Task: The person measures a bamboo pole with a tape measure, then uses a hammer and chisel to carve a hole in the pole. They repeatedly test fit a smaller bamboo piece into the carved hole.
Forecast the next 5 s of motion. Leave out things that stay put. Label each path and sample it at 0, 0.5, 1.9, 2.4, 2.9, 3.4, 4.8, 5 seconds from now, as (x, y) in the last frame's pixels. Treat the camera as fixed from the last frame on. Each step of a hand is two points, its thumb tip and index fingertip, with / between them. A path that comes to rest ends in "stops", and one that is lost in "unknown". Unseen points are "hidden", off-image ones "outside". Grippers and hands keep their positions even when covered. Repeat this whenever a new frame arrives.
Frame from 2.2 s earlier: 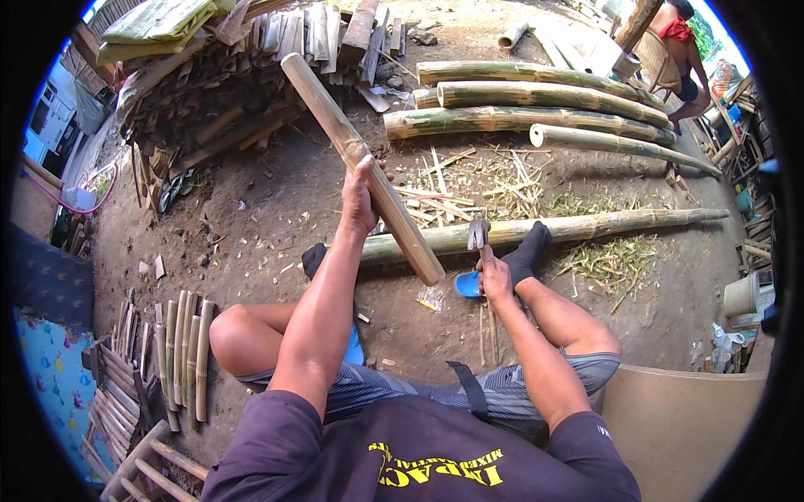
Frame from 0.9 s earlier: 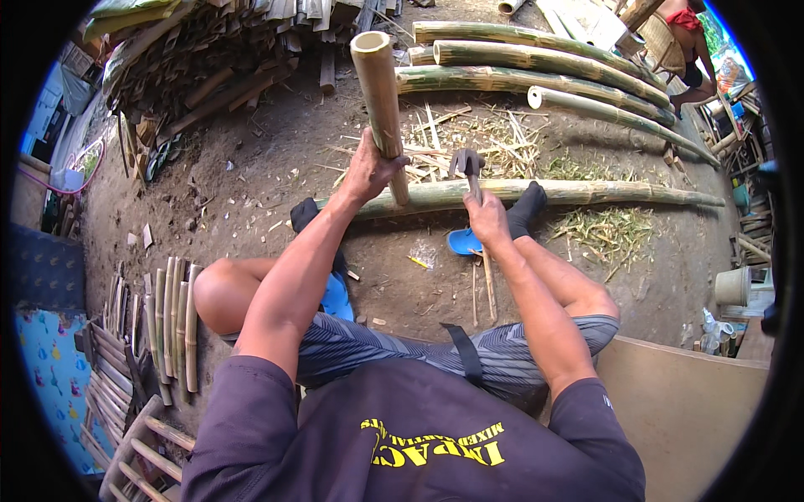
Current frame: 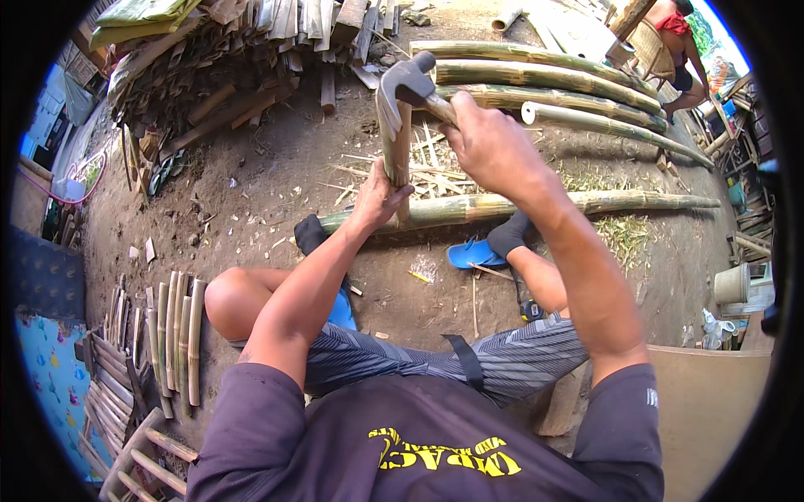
short bamboo piece: (398, 148) (398, 141) (366, 147) (305, 129) stops
claw hammer: (425, 98) (454, 264) (460, 269) stops
left hand: (413, 186)/(392, 159) (428, 142)/(400, 126) (365, 165)/(356, 168) (318, 166)/(298, 148) (443, 121)/(442, 130) (684, 388)/(664, 379) unknown
right hand: (448, 130)/(462, 119) (452, 267)/(461, 256) (360, 150)/(349, 129) (371, 197)/(375, 192) (444, 141)/(446, 151) (656, 383)/(630, 385) unknown

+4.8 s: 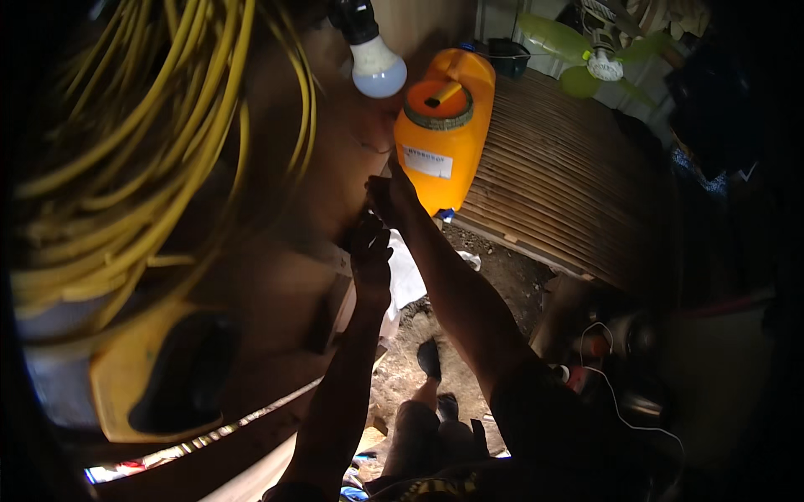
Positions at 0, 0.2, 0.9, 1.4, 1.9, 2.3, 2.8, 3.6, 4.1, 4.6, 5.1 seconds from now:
long bamboo pole with carved hole: (316, 498) (316, 498) (316, 498) (316, 498) (316, 498) (316, 498) (316, 498) outside outside stops
small yellow pencil: hidden hidden (368, 409) outside outside outside outside outside outside outside outside
left hand: (388, 245)/(384, 230) (383, 223)/(379, 212) (379, 422)/(383, 416) outside outside outside outside outside outside outside outside
right hand: (396, 171)/(375, 191) (369, 144)/(365, 148) (349, 394)/(352, 399) outside outside outside outside outside outside outside outside

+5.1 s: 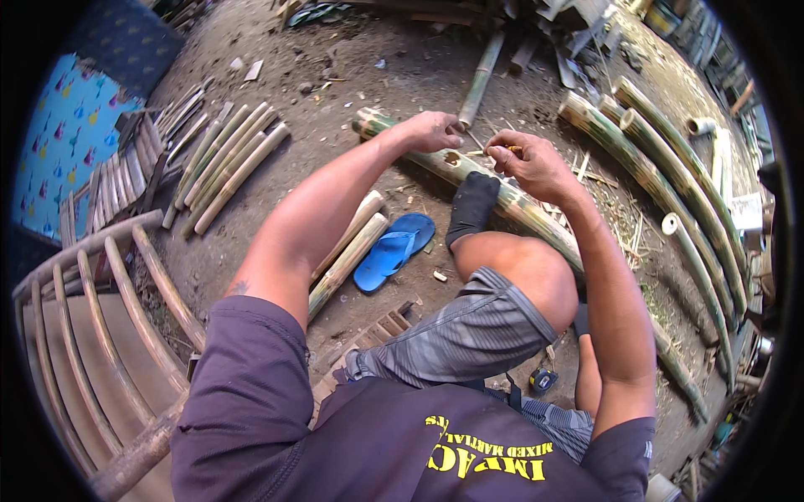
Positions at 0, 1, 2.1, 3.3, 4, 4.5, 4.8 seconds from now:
pale bamboo piece: (350, 230) (346, 198) (564, 113) (621, 181) stops
small yellow pencil: (500, 151) (414, 135) (565, 235) hidden (551, 237) stops
left hand: (462, 142)/(460, 127) (360, 202)/(363, 172) (601, 138)/(590, 131) (626, 207)/(630, 176) (608, 227)/(616, 190) (605, 225)/(610, 197) (602, 227)/(614, 196)
right hand: (491, 152)/(489, 155) (411, 157)/(409, 132) (548, 237)/(550, 220) (548, 241)/(564, 222) (538, 237)/(550, 221) stops

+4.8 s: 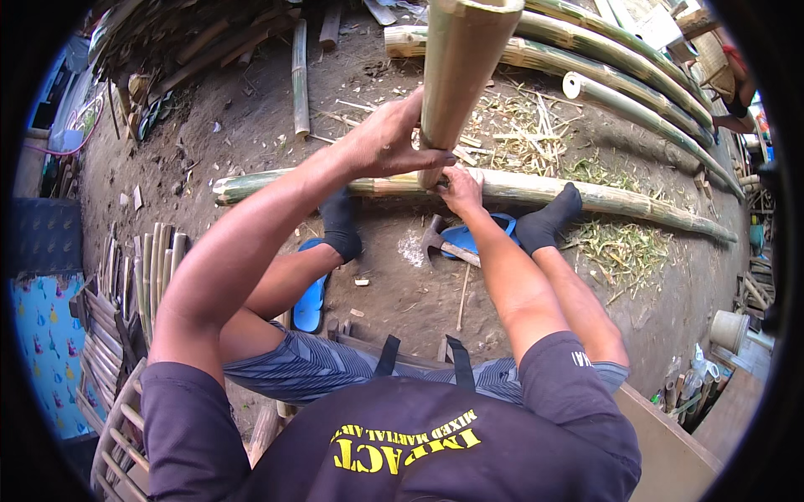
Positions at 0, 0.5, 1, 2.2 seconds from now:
left hand: (445, 160)/(443, 114) (451, 155)/(438, 104) (465, 154)/(441, 109) (465, 154)/(439, 111)
right hand: (433, 192)/(436, 170) (432, 189)/(434, 167) (442, 188)/(446, 170) (427, 198)/(430, 191)

